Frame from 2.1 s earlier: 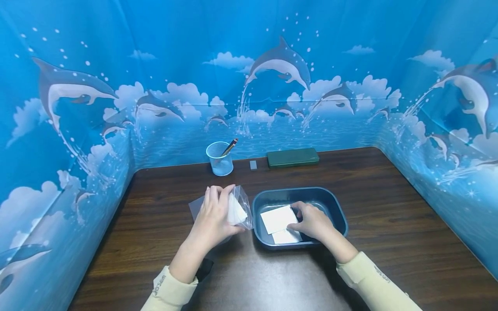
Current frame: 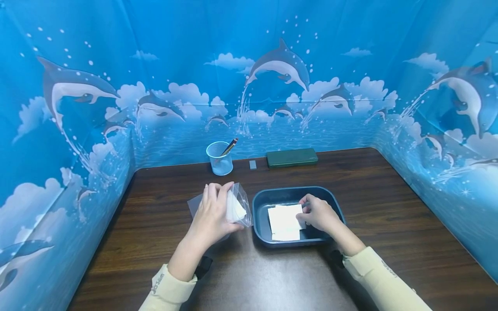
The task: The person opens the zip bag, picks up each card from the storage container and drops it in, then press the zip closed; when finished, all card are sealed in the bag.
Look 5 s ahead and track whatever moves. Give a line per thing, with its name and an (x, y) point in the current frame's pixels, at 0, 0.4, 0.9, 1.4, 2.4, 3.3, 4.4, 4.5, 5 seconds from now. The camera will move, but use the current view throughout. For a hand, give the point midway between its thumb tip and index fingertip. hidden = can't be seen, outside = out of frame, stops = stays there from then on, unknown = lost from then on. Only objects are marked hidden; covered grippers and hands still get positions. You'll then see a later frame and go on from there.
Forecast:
white paper card: (286, 218) (286, 213) (282, 201) (272, 196) (253, 202) (244, 207) hidden hidden hidden
white card with butterfly print: (286, 234) (286, 234) (286, 234) (286, 234) (286, 234) hidden (282, 223) stops
right hand: (293, 212) (292, 201) (289, 186) (286, 183) (264, 190) (248, 200) (276, 223) stops

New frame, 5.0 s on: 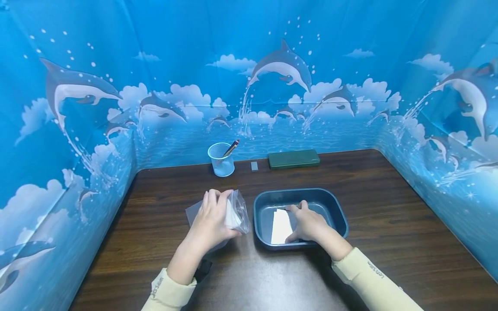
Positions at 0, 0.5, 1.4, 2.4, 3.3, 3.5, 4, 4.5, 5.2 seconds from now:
white card with butterfly print: (283, 225) (288, 223) (274, 194) (256, 205) (242, 211) (240, 212) hidden hidden hidden
right hand: (279, 224) (286, 213) (288, 196) (270, 207) (246, 213) (242, 214) (256, 209) (282, 225) (281, 223)

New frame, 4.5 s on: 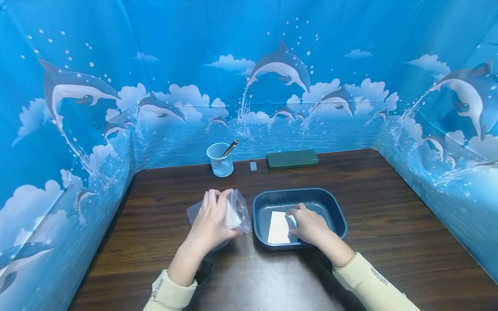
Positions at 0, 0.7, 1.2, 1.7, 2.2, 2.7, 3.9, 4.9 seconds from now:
white paper card: (281, 227) (281, 227) (281, 225) (286, 221) (289, 219) (272, 201) (256, 204) (246, 211)
right hand: (281, 225) (280, 223) (281, 222) (286, 211) (289, 208) (284, 198) (268, 207) (250, 212)

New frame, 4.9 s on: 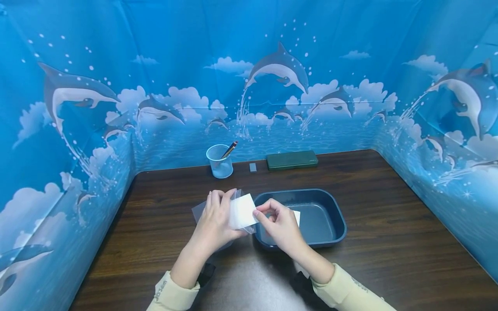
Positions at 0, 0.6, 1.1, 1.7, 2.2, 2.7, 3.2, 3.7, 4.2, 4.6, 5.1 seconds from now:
white card with butterfly print: (294, 219) (294, 219) (294, 219) (283, 225) (283, 226) (283, 227) (283, 229) (276, 203) (272, 200) (275, 199) (266, 209)
right hand: (249, 213) (241, 219) (264, 218) (282, 224) (280, 223) (282, 214) (282, 215) (284, 200) (282, 201) (281, 201) (270, 206)

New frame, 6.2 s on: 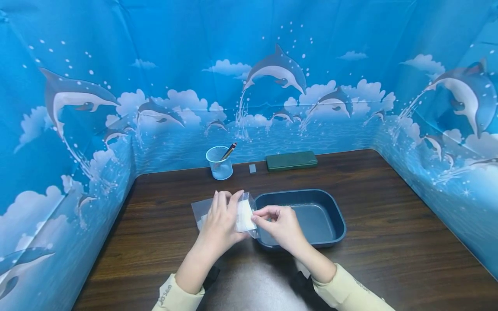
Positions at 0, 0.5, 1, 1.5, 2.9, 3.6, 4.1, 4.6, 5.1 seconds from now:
clear plastic zip bag: (226, 216) (227, 218) (227, 209) (237, 205) (255, 224) (255, 224) (250, 223) (247, 220) (243, 220)
left hand: (241, 213) (242, 215) (236, 207) (242, 201) (249, 202) (249, 202) (234, 201) (216, 198) (212, 197)
right hand: (247, 218) (242, 221) (254, 207) (244, 212) (254, 202) (254, 202) (262, 200) stops

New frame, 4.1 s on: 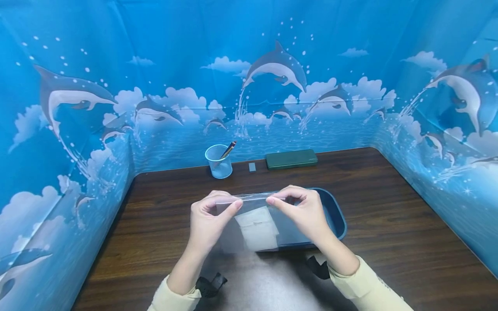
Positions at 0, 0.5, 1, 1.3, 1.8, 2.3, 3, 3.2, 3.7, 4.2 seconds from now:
clear plastic zip bag: (250, 223) (247, 221) (243, 220) (242, 221) (224, 220) (214, 217) (215, 219) (217, 224) (218, 232) (221, 234)
left hand: (234, 201) (215, 198) (211, 197) (210, 198) (199, 193) (181, 188) (185, 192) (188, 196) (193, 202) (196, 207)
right hand: (263, 200) (265, 200) (262, 200) (260, 201) (246, 210) (240, 233) (236, 243) (237, 244) (235, 252) (238, 252)

